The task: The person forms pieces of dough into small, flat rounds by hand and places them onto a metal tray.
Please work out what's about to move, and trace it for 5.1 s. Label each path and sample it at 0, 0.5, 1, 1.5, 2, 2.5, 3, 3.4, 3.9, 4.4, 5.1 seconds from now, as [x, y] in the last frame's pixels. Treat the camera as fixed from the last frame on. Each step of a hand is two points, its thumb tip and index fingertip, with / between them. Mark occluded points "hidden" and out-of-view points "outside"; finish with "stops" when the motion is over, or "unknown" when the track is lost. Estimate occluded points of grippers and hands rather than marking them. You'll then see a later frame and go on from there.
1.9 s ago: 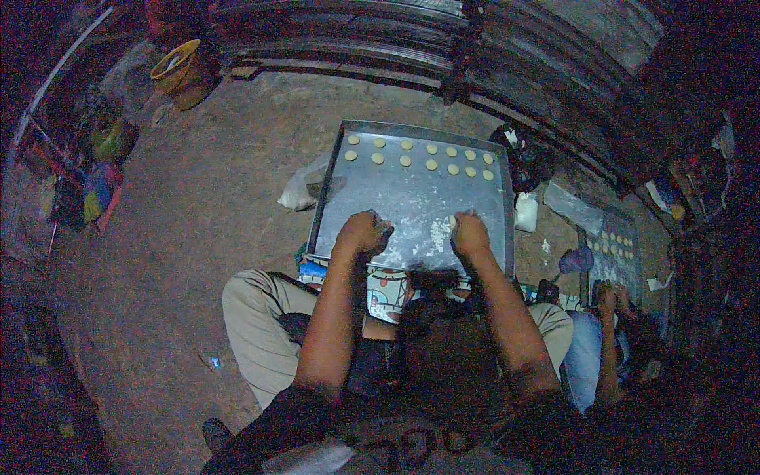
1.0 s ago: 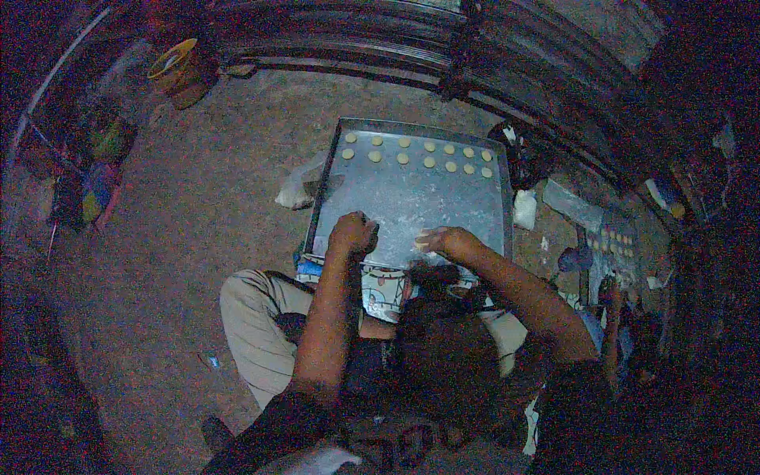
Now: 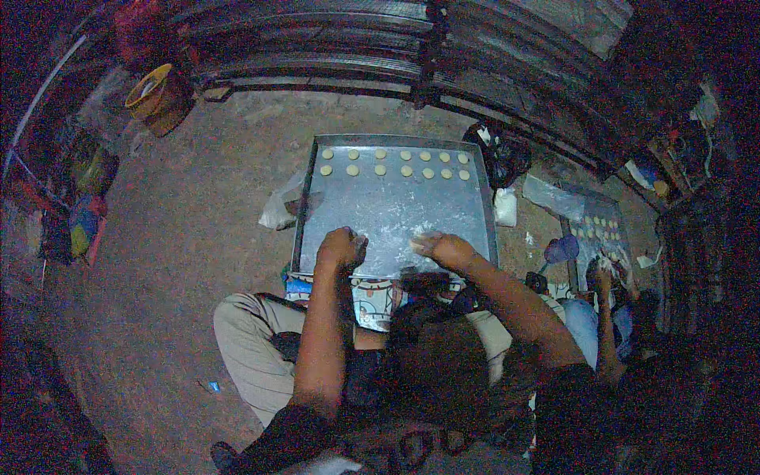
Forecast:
lump of pale dough: [419, 246] [410, 212] [407, 239] [426, 209] [399, 210] [382, 221] [380, 217] [386, 216] [371, 217] [377, 221] [377, 215]
left hand: [364, 239]/[353, 245] [350, 230]/[340, 233] [359, 232]/[348, 235] [402, 231]/[394, 210] [405, 227]/[391, 197] [373, 210]/[380, 204] [370, 204]/[377, 201] [372, 204]/[393, 205] [357, 203]/[376, 199] [361, 208]/[384, 205] [368, 210]/[380, 205]
right hand: [424, 253]/[416, 245] [413, 225]/[411, 212] [415, 248]/[406, 237] [432, 197]/[418, 199] [400, 206]/[394, 206] [381, 228]/[384, 215] [387, 223]/[383, 219] [383, 231]/[386, 215] [380, 227]/[392, 202] [374, 224]/[375, 224] [383, 220]/[376, 217]

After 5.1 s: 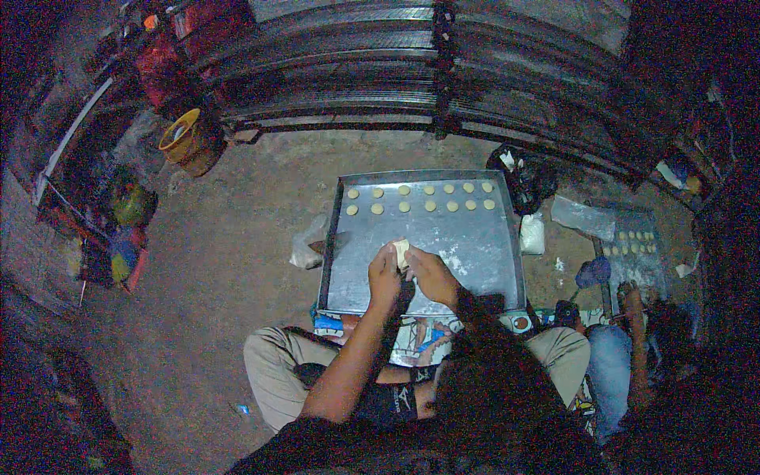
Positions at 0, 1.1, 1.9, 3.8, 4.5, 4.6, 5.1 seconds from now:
lump of pale dough: [401, 252] [402, 260] [415, 271] [398, 272] [481, 231] [477, 237] [474, 244]
left hand: [392, 248]/[405, 242] [392, 247]/[407, 248] [405, 256]/[414, 256] [381, 248]/[397, 273] [402, 266]/[373, 240] [401, 265]/[374, 239] [386, 271]/[384, 263]
right hand: [408, 257]/[402, 254] [404, 263]/[406, 263] [415, 253]/[407, 262] [408, 262]/[402, 261] [474, 230]/[479, 225] [473, 237]/[479, 233] [463, 263]/[470, 257]

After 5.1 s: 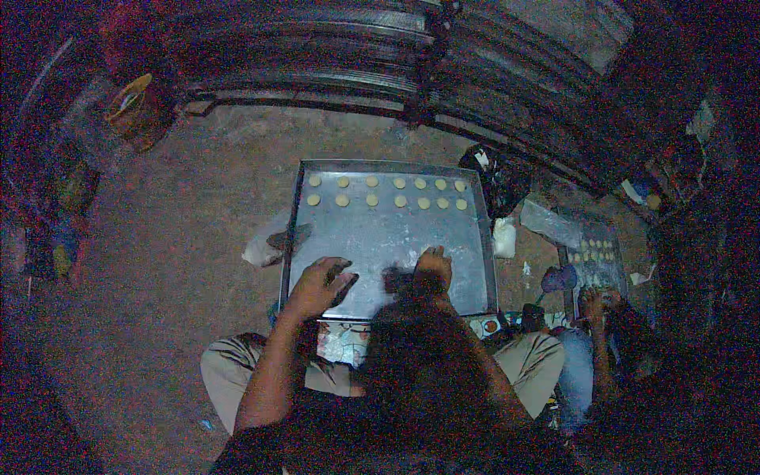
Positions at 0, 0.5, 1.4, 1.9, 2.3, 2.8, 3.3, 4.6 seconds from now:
lump of pale dough: [436, 242] [432, 249] [398, 266] [468, 299] [456, 290] [358, 260] [345, 259] [339, 272]
left hand: [349, 275]/[346, 265] [351, 278]/[350, 270] [347, 270]/[346, 266] [375, 286]/[372, 276] [388, 299]/[386, 283] [363, 270]/[360, 248] [353, 263]/[347, 245] [346, 279]/[343, 264]
right hand: [423, 261]/[430, 254] [429, 251]/[436, 245] [390, 280]/[393, 270] [474, 301]/[477, 280] [468, 289]/[465, 267] [372, 257]/[370, 261] [560, 423]/[568, 417] [569, 405]/[578, 398]

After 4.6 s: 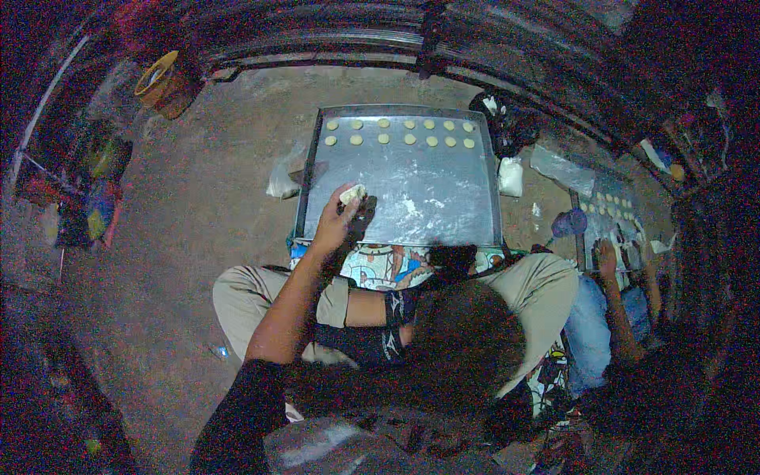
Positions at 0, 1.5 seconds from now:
lump of pale dough: [351, 195] [402, 197]
left hand: [356, 200]/[356, 189] [407, 214]/[400, 185]
right hand: [569, 360]/[580, 356] [399, 215]/[406, 189]

